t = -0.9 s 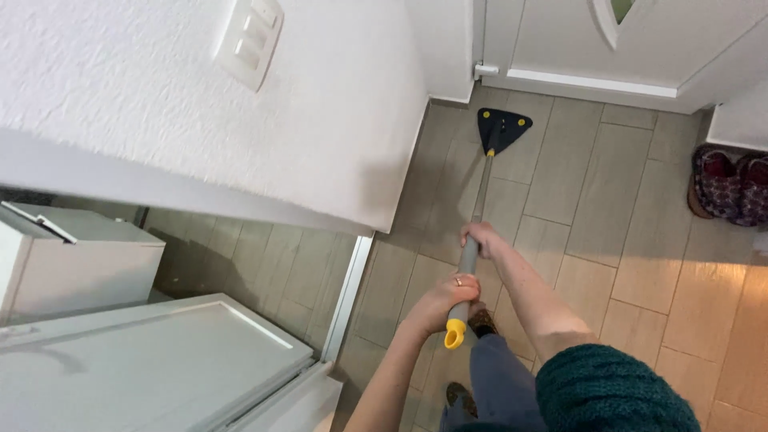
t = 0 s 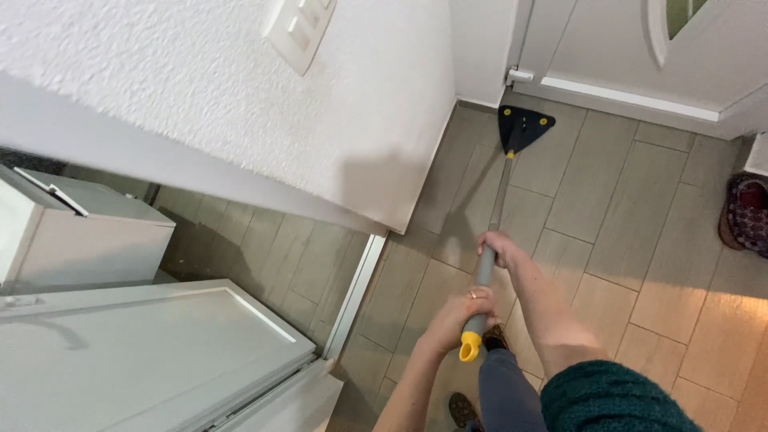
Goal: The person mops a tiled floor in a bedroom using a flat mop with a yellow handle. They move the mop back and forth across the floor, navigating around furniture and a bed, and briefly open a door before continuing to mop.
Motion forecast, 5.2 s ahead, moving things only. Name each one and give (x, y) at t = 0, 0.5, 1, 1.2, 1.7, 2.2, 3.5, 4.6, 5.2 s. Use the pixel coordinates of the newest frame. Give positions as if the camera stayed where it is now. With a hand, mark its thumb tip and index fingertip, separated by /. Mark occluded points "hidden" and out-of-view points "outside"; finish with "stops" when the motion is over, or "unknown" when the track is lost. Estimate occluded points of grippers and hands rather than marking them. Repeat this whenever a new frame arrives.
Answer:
triangular flat mop with grey and yellow handle: (497, 211) (458, 241) (448, 202) (452, 220) (428, 317) outside (415, 262) (446, 311) outside
left hand: (498, 321)/(489, 321) (455, 356)/(450, 355) (444, 298)/(436, 301) (455, 322)/(447, 324) outside outside (379, 389)/(368, 363) outside/(420, 423) outside
right hand: (476, 251)/(477, 247) (443, 272)/(443, 273) (431, 241)/(433, 236) (438, 259)/(438, 254) (418, 346)/(418, 344) outside/(387, 431) (400, 285)/(399, 290) (443, 330)/(454, 306) outside

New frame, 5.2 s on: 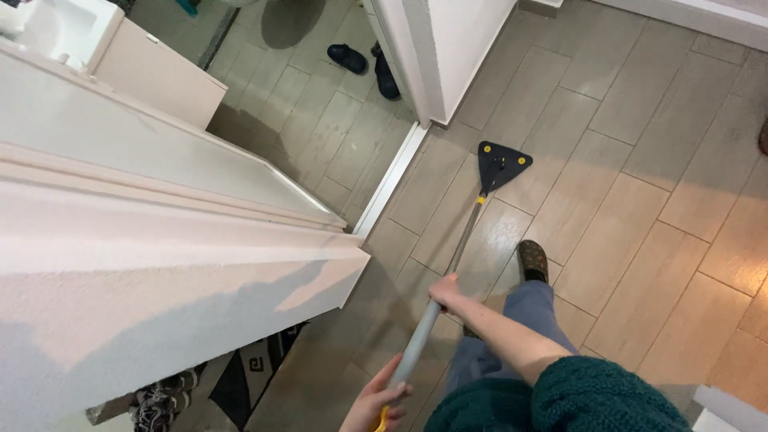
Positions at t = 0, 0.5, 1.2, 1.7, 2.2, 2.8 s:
triangular flat mop with grey and yellow handle: (454, 264) (467, 237) (562, 89) (608, 55) (575, 147) (482, 318)
left hand: (405, 379)/(400, 357) (433, 338)/(426, 309) (549, 152)/(532, 137) (609, 121)/(582, 113) (569, 230)/(549, 211) outside/(424, 403)
right hand: (433, 292)/(452, 277) (444, 272)/(451, 262) (528, 133)/(540, 124) (578, 103)/(585, 97) (547, 190)/(556, 180) (447, 346)/(476, 324)

